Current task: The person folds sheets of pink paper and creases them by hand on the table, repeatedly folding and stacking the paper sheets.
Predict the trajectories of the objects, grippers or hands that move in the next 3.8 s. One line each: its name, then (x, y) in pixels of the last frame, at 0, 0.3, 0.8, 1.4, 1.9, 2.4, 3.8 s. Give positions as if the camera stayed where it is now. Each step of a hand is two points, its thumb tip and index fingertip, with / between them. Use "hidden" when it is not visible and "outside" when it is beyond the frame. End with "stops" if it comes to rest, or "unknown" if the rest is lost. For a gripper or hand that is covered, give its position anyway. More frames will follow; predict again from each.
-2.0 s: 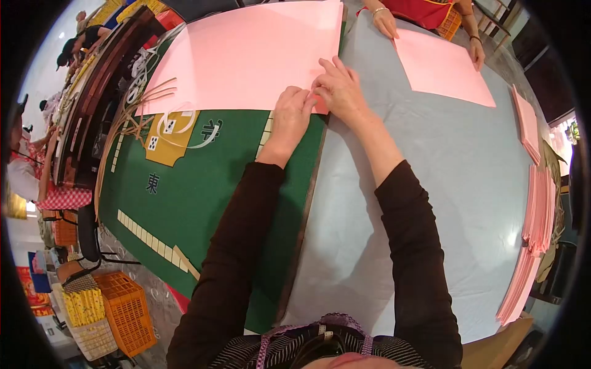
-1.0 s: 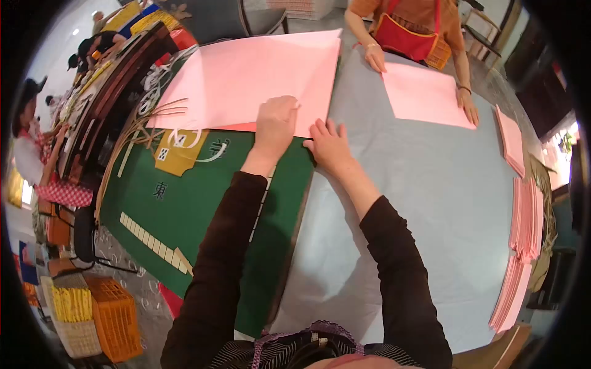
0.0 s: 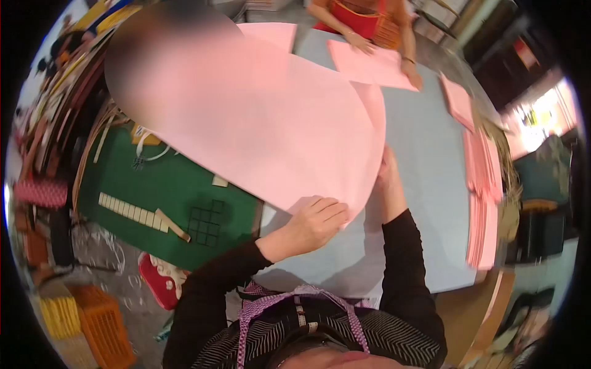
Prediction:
large pink paper sheet: (263, 115) (307, 149) (337, 181) (342, 190) (365, 212) (380, 237) (347, 218)
left hand: (338, 224)/(346, 215) (341, 275)/(353, 268) (317, 296)/(327, 295) (316, 303)/(323, 301) (318, 280)/(317, 279) (317, 253)/(320, 247) (251, 239)/(253, 233)
right hand: (368, 137)/(359, 133) (417, 166)/(402, 161) (428, 185)/(423, 182) (429, 188)/(427, 182) (455, 243)/(456, 233) (463, 282)/(462, 273) (475, 256)/(472, 252)

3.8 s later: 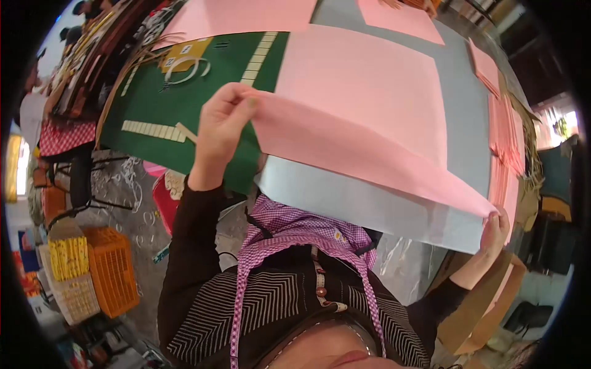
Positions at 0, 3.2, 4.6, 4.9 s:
large pink paper sheet: (358, 115) (464, 15) (386, 128) (382, 137)

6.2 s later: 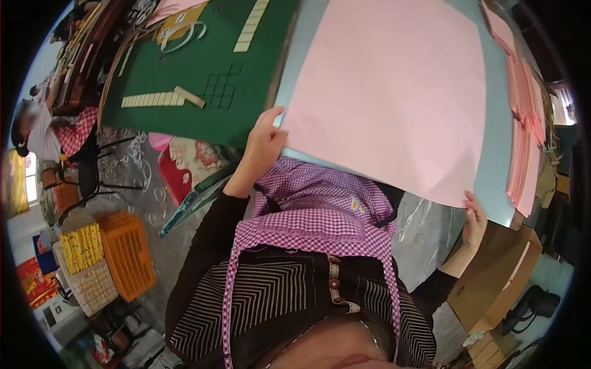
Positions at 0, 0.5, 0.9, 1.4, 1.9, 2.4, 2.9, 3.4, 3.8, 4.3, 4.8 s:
large pink paper sheet: (394, 88) (392, 72) stops
left hand: (281, 133)/(280, 109) (284, 133)/(288, 112) (284, 132)/(289, 114) (284, 134)/(290, 115) (283, 134)/(287, 111) (283, 136)/(286, 113) (278, 145)/(279, 120) (276, 142)/(276, 117) (281, 139)/(277, 115) (283, 133)/(279, 106) (288, 132)/(281, 106)
right hand: (468, 210)/(466, 202) (481, 201)/(478, 195) (338, 137)/(338, 101) (418, 78)/(425, 58) (418, 59)/(422, 34) (363, 32)/(351, 15) outside (378, 26)/(373, 9) (463, 31)/(470, 32) (362, 72)/(375, 48) (400, 132)/(419, 113)

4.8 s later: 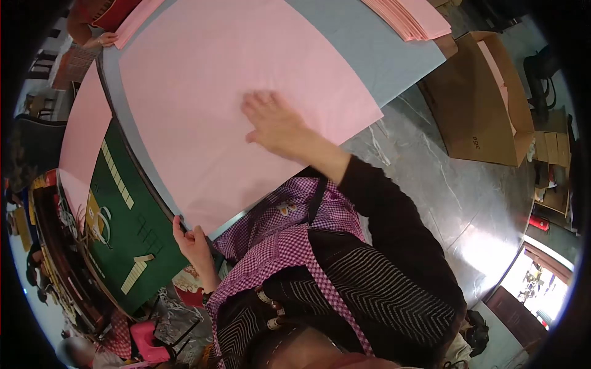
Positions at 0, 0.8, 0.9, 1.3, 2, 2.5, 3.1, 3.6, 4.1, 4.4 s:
left hand: (197, 226)/(177, 217) (196, 230)/(178, 220) (194, 233)/(178, 223) (192, 232)/(185, 224) (195, 231)/(184, 223) (194, 237)/(183, 226) (194, 237)/(182, 225) (195, 233)/(184, 224) (192, 232)/(188, 222) (193, 231)/(189, 223)
right hand: (249, 138)/(245, 105) (379, 106)/(385, 93) (377, 107)/(384, 93) (375, 108)/(381, 91) (378, 104)/(382, 86) (342, 99)/(344, 80) (368, 99)/(370, 81) (377, 110)/(381, 86) stops

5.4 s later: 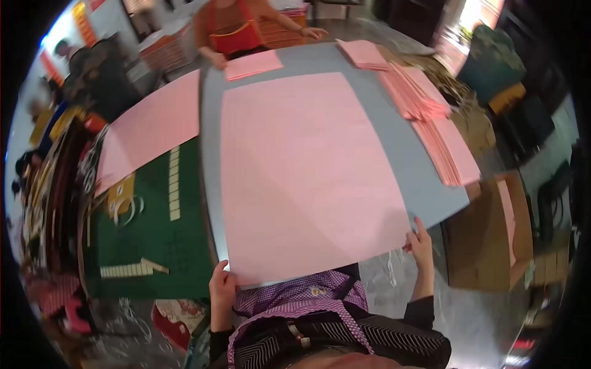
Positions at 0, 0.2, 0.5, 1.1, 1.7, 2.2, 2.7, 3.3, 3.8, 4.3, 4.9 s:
large pink paper sheet: (300, 164) (300, 164) (300, 164) (300, 164) (300, 164) (300, 164) (300, 164) (300, 164) (300, 164) (308, 181) (311, 183)
right hand: (410, 233)/(415, 218) (411, 234)/(416, 218) (411, 233)/(416, 219) (359, 215)/(340, 206) (254, 301)/(227, 313) (290, 346)/(259, 352) (333, 239)/(324, 234) (261, 282)/(248, 271) (256, 290)/(240, 272) (250, 286)/(241, 273) (248, 279)/(243, 274)

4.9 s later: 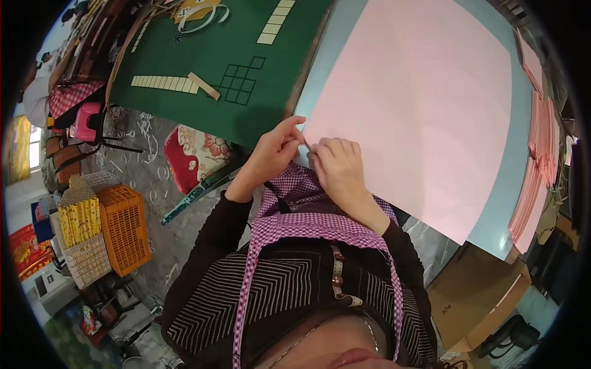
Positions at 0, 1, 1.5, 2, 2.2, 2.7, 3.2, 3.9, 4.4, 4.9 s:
large pink paper sheet: (423, 109) (449, 95) (455, 92) (451, 94) (452, 93) (449, 94) (452, 97) (451, 97) (448, 100) (440, 112)
left hand: (297, 144)/(304, 121) (319, 144)/(316, 137) (325, 131)/(322, 128) (320, 128)/(317, 122) (319, 126)/(315, 121) (310, 120)/(310, 113) (305, 120)/(304, 111) (291, 126)/(285, 114) (275, 130)/(274, 121) (261, 148)/(259, 136)
right hand: (318, 157)/(318, 149) (401, 205)/(415, 190) (415, 220)/(429, 210) (443, 226)/(450, 222) (454, 232)/(461, 226) (471, 241)/(477, 237) (483, 249)/(487, 246) (490, 264)/(491, 255) (493, 270)/(493, 260) (486, 284)/(488, 273)

